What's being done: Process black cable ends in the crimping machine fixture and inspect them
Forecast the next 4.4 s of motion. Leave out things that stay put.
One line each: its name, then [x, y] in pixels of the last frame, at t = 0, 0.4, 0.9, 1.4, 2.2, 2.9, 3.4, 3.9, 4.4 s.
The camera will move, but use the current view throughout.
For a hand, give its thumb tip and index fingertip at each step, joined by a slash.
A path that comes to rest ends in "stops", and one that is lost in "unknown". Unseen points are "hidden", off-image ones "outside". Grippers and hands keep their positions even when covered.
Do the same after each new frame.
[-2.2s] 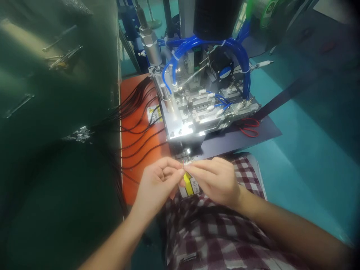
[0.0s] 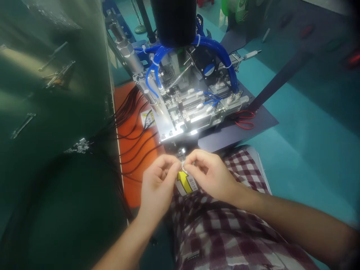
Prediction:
left hand: [180, 163]/[179, 169] [185, 160]/[184, 157] [181, 159]/[179, 164] [179, 159]/[178, 163] [179, 160]/[179, 164] [178, 159]/[175, 167] stops
right hand: [185, 166]/[188, 170] [187, 159]/[186, 162] [185, 159]/[185, 163] [184, 155]/[182, 157] [187, 158]/[183, 161] [181, 160]/[184, 165] [182, 158]/[181, 162] [180, 161]/[182, 164] [180, 161]/[182, 164]

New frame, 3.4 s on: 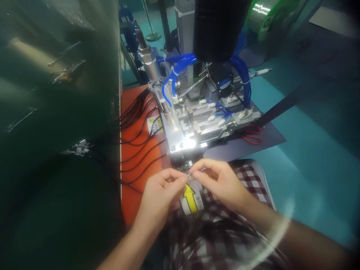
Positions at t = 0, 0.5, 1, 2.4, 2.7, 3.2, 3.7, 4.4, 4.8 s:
black cable with stripped wire end: [188, 176] [189, 178] [189, 178] [188, 179] [187, 177] [189, 178] [189, 172] [186, 171] [189, 168]
left hand: [189, 174]/[185, 184] [192, 177]/[186, 186] [191, 178]/[185, 186] [188, 180]/[184, 186] [187, 178]/[183, 184] [189, 181]/[190, 184] [191, 174]/[187, 180] [189, 174]/[185, 178] [190, 174]/[187, 168]
right hand: [192, 174]/[191, 178] [191, 177]/[192, 180] [191, 178]/[193, 181] [193, 178]/[193, 186] [189, 173]/[191, 183] [193, 177]/[194, 185] [192, 173]/[192, 174] [189, 172]/[189, 173] [190, 166]/[193, 168]

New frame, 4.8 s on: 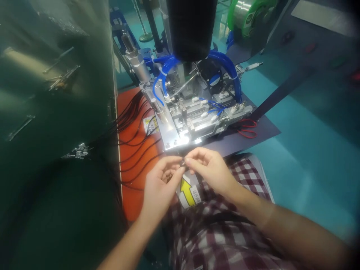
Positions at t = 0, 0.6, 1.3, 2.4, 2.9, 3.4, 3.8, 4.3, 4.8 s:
left hand: [185, 169]/[182, 164] [176, 167]/[178, 167] stops
right hand: [184, 161]/[187, 163] [187, 162]/[187, 165] [190, 159]/[192, 164] stops

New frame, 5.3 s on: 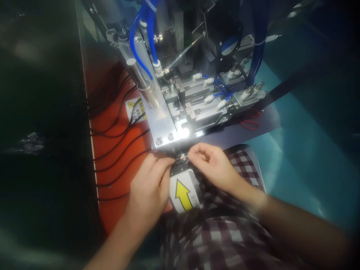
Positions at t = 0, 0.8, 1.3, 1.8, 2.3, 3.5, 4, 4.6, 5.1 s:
left hand: [167, 167]/[175, 164] [167, 167]/[175, 165] [166, 167]/[175, 163] [167, 166]/[175, 163] [166, 167]/[175, 165] [165, 168]/[174, 164] [164, 177]/[182, 160] [166, 174]/[180, 159] [168, 174]/[182, 160]

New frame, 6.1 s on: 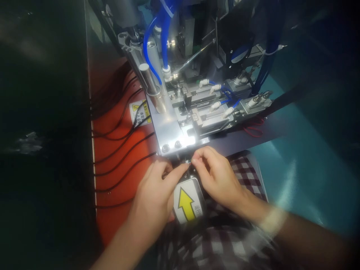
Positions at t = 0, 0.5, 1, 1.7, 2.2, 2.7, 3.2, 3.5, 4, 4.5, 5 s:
right hand: [197, 160]/[195, 166] [192, 160]/[192, 166] [190, 159]/[191, 164] [192, 159]/[193, 165] [196, 163]/[194, 168] [197, 160]/[195, 164] [191, 161]/[194, 166] [190, 163]/[192, 167] [191, 163]/[191, 166] [196, 163]/[193, 167] [195, 161]/[192, 166]

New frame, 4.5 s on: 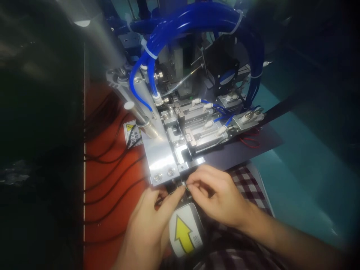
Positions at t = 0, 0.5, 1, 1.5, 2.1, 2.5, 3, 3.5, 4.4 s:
left hand: [171, 206]/[181, 190] [168, 207]/[183, 190] [164, 210]/[183, 188] [168, 209]/[182, 190] [163, 211]/[180, 189] [163, 208]/[179, 187] [164, 210]/[181, 188] [167, 204]/[179, 189] [167, 205]/[182, 189]
right hand: [193, 187]/[190, 191] [192, 185]/[189, 190] [190, 183]/[190, 189] [194, 184]/[193, 187] [197, 179]/[195, 186] [193, 183]/[192, 190] [192, 183]/[192, 189] [187, 181]/[191, 190] [188, 180]/[191, 186]

